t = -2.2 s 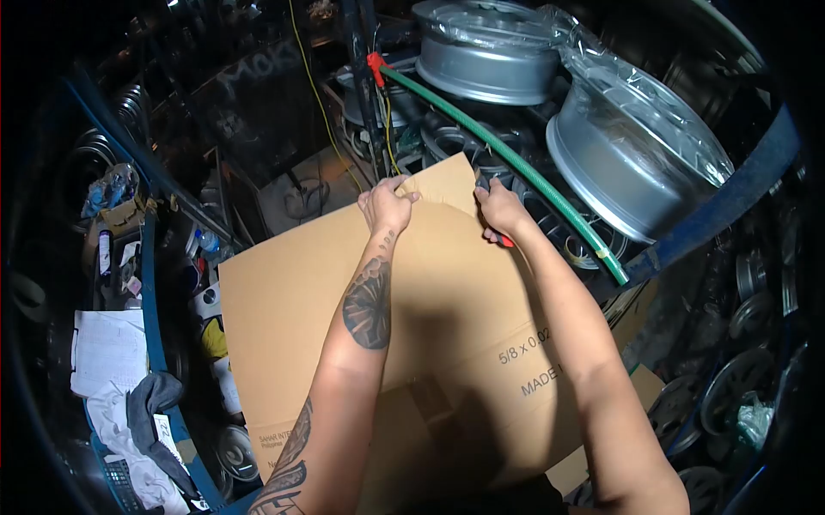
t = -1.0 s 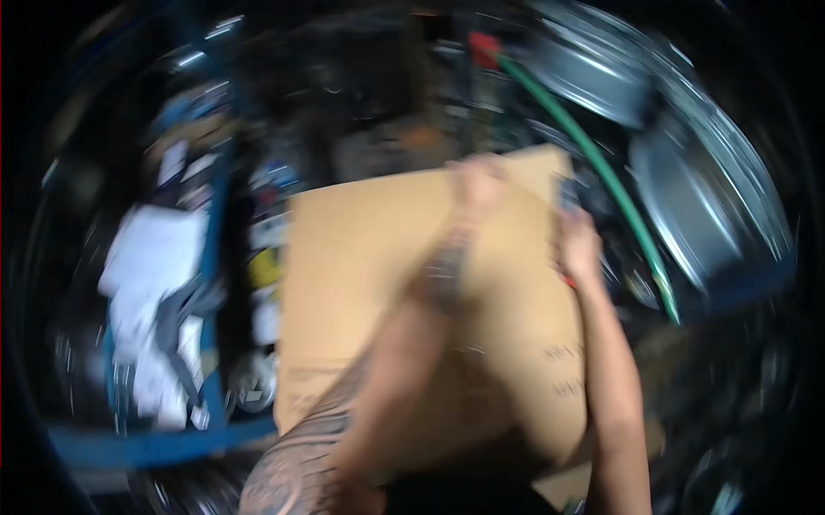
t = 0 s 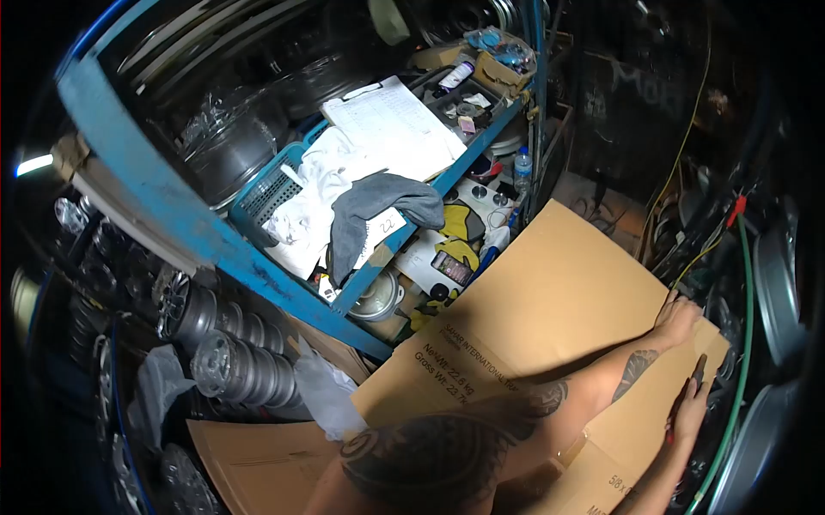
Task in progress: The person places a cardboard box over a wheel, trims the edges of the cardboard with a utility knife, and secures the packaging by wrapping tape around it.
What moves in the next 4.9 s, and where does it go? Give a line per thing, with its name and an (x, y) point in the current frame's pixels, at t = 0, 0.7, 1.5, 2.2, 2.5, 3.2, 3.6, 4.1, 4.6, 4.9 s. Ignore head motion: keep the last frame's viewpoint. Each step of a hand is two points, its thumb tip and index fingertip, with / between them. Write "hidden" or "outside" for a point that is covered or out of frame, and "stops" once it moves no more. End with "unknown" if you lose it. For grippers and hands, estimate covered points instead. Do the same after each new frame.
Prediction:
large brown printed cardboard sheet: (548, 367) (547, 371) (562, 382) (576, 400) (571, 386) (550, 372) (545, 375) (555, 370) stops
black and red utility knife: (692, 384) (685, 392) (677, 401) (676, 402) (629, 294) (583, 233) (554, 221) (618, 230) (594, 241) (581, 250)
left hand: (695, 318)/(697, 320) (595, 347)/(589, 307) (517, 279)/(505, 256) (577, 274)/(549, 233) (575, 272)/(543, 252) (528, 254)/(534, 252) (505, 218)/(524, 231) (524, 231)/(528, 245) (534, 242)/(534, 234) (530, 241)/(525, 231)
right hand: (697, 379)/(696, 380) (601, 383)/(615, 382) (677, 363)/(681, 357) (689, 388)/(686, 389) (632, 276)/(631, 272) (576, 214)/(574, 223) (554, 230)/(538, 225) (617, 237)/(608, 231) (587, 229)/(591, 241) (576, 243)/(584, 249)

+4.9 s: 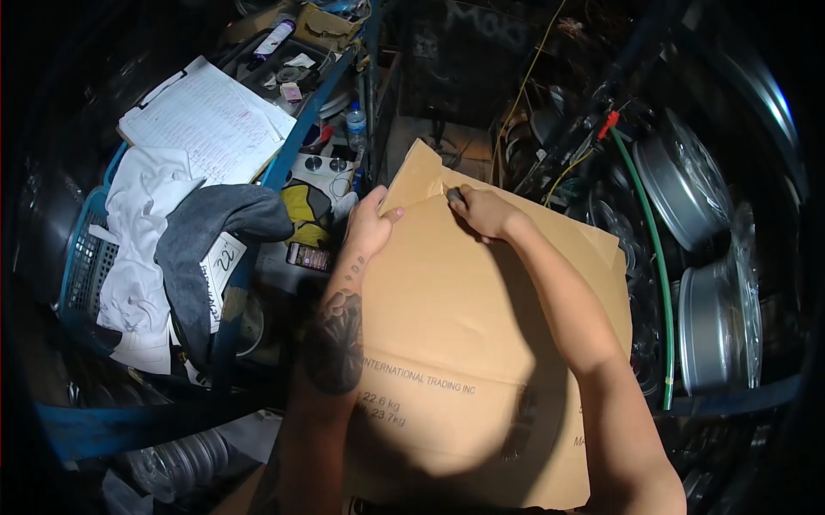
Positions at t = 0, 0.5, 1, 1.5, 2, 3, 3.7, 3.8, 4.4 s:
large brown printed cardboard sheet: (474, 335) (470, 337) (473, 335) (442, 355) (458, 413) (483, 415) (516, 380) (524, 378) (511, 372)
black and red utility knife: (462, 203) (430, 202) (436, 182) (426, 197) (341, 289) (463, 507) (532, 480) (530, 480) (517, 480)
left hand: (399, 209)/(389, 199) (388, 204)/(378, 206) (400, 196)/(382, 182) (387, 246)/(367, 215) (332, 393)/(328, 370) (353, 432)/(327, 403) (387, 458)/(362, 422) (399, 475)/(378, 430) (396, 414)/(330, 370)
right hand: (455, 197)/(463, 200) (424, 193)/(437, 193) (434, 173)/(443, 174) (412, 173)/(414, 181) (339, 244)/(325, 261) (465, 502)/(453, 505) (540, 472)/(523, 482) (538, 474)/(517, 478) (523, 473)/(508, 482)

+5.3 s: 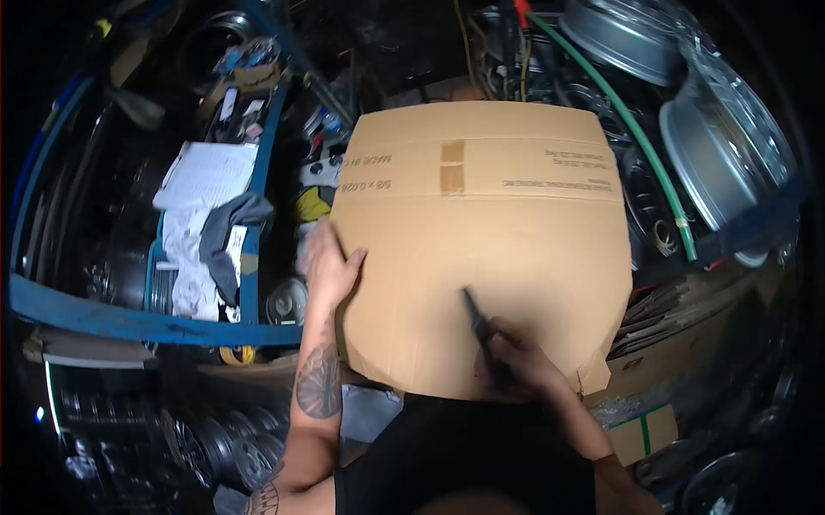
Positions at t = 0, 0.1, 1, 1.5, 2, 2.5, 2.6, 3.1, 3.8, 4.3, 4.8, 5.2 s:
large brown printed cardboard sheet: (480, 245) (481, 242) (487, 224) (484, 226) (485, 214) (486, 217) (489, 218) (486, 232) (495, 221) (488, 223) (481, 228) (470, 221)
black and red utility knife: (486, 337) (513, 317) (576, 114) (572, 117) (546, 89) (555, 102) (571, 113) (651, 209) (606, 151) (585, 124) (586, 154) (561, 132)
left hand: (360, 248)/(333, 227) (413, 211)/(396, 182) (501, 108)/(484, 104) (534, 134)/(527, 109) (508, 109)/(495, 64) (501, 108)/(507, 76) (514, 116)/(525, 97) (540, 111)/(524, 113) (540, 109)/(532, 97) (533, 103)/(533, 94) (538, 101)/(543, 95) (547, 124)/(533, 104)
right hand: (488, 333)/(481, 346) (516, 314)/(500, 324) (571, 112)/(571, 104) (563, 116)/(566, 113) (547, 91)/(543, 88) (555, 102)/(554, 102) (576, 114)/(575, 114) (648, 210)/(661, 215) (600, 129)/(602, 138) (583, 100)/(587, 110) (586, 129)/(593, 141) (557, 108)/(564, 120)

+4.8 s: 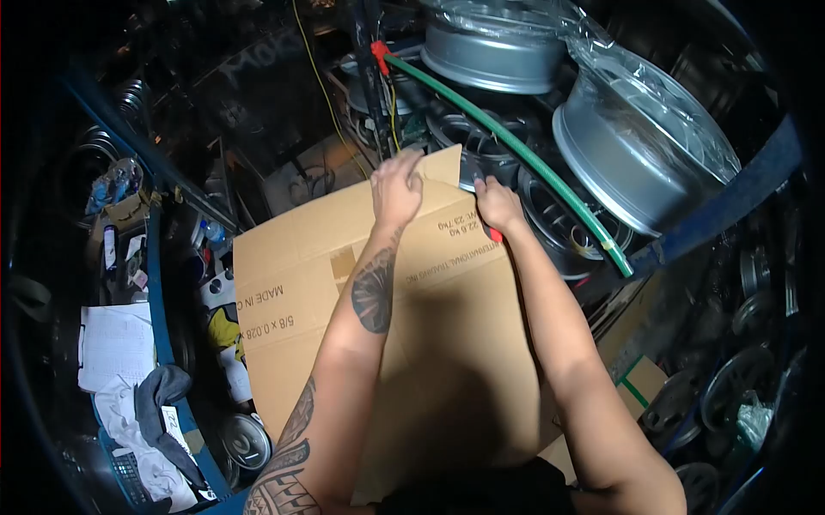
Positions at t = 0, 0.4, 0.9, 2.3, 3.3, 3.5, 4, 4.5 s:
large brown printed cardboard sheet: (400, 328) (386, 323) (371, 337) (369, 347) (380, 336) (380, 333) (366, 351) (348, 364)
black and red utility knife: (485, 206) (452, 193) (403, 183) (306, 214) (329, 194) (328, 191) (330, 171) (238, 271)
left hand: (420, 169)/(424, 159) (434, 189)/(413, 169) (289, 262)/(277, 285) (268, 303)/(245, 302) (328, 220)/(315, 205) (329, 218)/(318, 206) (260, 306)/(264, 290) (262, 307)/(219, 294)
right hand: (478, 180)/(489, 187) (443, 169)/(452, 176) (395, 172)/(403, 178) (291, 201)/(308, 202) (321, 182)/(333, 187) (323, 181)/(333, 187) (321, 162)/(323, 176) (244, 270)/(239, 273)

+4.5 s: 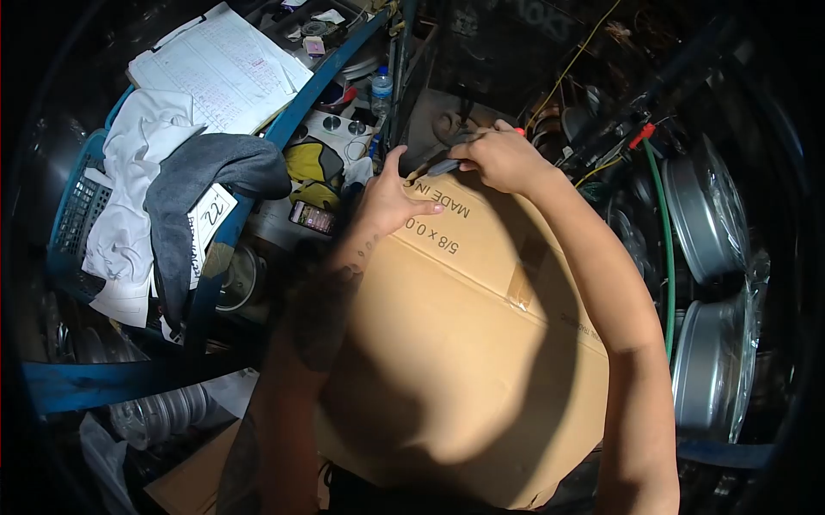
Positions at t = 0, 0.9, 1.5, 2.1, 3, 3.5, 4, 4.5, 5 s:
large brown printed cardboard sheet: (464, 335) (482, 331) (475, 323) (478, 326) (479, 330) (477, 332) (473, 329) (483, 330) (468, 333)
black and red utility knife: (458, 160) (597, 195) (525, 167) (507, 148) (484, 198) (456, 190) (498, 161) (529, 161) (551, 169)
left hand: (439, 211)/(398, 149) (444, 204)/(428, 200) (436, 179)/(423, 160) (436, 177)/(425, 165) (434, 172)/(425, 166) (413, 173)/(415, 169) (464, 184)/(453, 152) (469, 201)/(442, 191) (451, 217)/(412, 189)
right hand: (467, 167)/(455, 162) (608, 205)/(600, 195) (522, 158)/(526, 169) (510, 141)/(515, 147) (489, 202)/(500, 205) (461, 198)/(472, 200) (505, 154)/(508, 165) (535, 160)/(536, 175) (558, 172)/(557, 185)

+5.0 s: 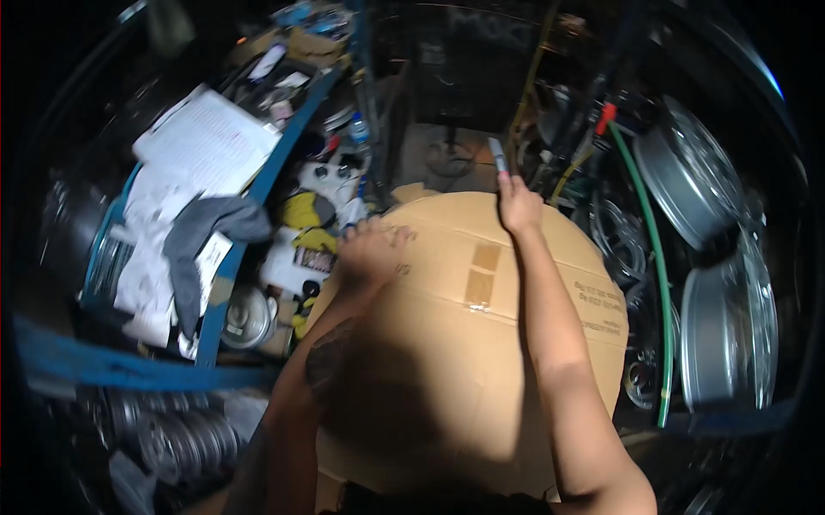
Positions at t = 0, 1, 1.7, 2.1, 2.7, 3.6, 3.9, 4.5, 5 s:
large brown printed cardboard sheet: (464, 345) (457, 346) (470, 344) (470, 344) (470, 344) (489, 346) (497, 339) (500, 354) (507, 362)
black and red utility knife: (503, 174) (136, 276) hidden hidden (151, 289) (151, 289) (151, 289) hidden hidden
roll of tan packing tape: hidden (172, 368) (172, 368) (168, 396) (337, 458) (599, 251) (595, 253) (618, 303) (631, 320)
left hand: (409, 236)/(375, 218) (365, 310)/(330, 268) (184, 430)/(185, 428) (151, 372)/(151, 358) (275, 443)/(274, 440) (527, 209)/(519, 208) (584, 250)/(573, 228) (578, 244)/(553, 218) (611, 307)/(609, 283)
right hand: (505, 175)/(512, 188) (144, 309)/(138, 277) (258, 380)/(244, 372) (304, 453)/(291, 446) (341, 501)/(339, 443) (602, 238)/(586, 239) (595, 243)/(583, 235) (624, 296)/(610, 288) (645, 321)/(645, 313)

